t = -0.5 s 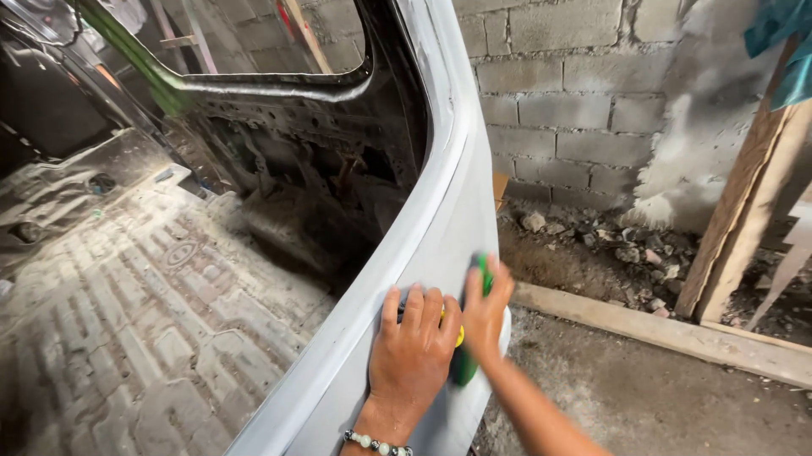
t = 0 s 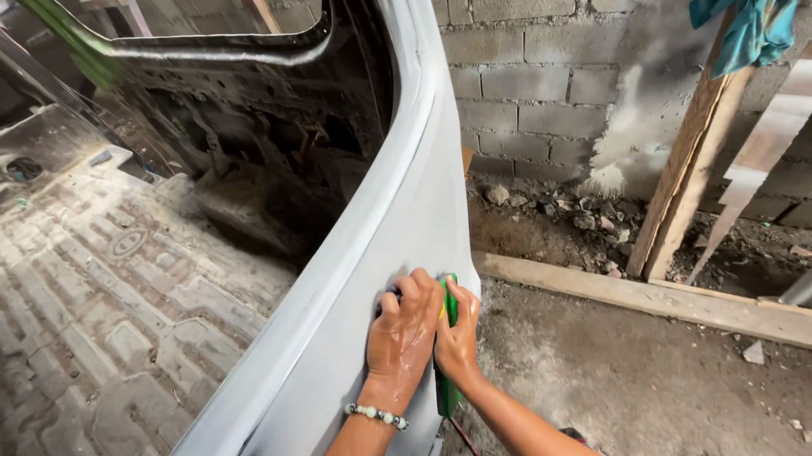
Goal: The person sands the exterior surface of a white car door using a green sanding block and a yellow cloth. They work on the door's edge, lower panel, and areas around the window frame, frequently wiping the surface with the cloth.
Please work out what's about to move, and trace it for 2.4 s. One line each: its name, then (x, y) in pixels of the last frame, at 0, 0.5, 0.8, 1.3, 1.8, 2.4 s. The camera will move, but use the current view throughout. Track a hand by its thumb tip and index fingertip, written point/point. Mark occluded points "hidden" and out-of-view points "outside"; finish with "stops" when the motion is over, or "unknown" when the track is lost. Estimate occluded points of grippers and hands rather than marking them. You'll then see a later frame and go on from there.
green sanding block: (447, 345) (466, 235) (483, 204) (485, 254) (479, 195) (448, 259)
yellow cloth: (438, 310) hidden hidden hidden (442, 262) (438, 252)
left hand: (417, 305)/(421, 281) (471, 143)/(475, 114) (482, 124)/(473, 106) (493, 169)/(491, 163) (442, 247)/(428, 231) (438, 242)/(419, 225)
right hand: (439, 307)/(455, 280) (454, 187)/(476, 165) (464, 163)/(485, 142) (475, 218)/(487, 197) (476, 160)/(486, 145) (452, 220)/(466, 198)

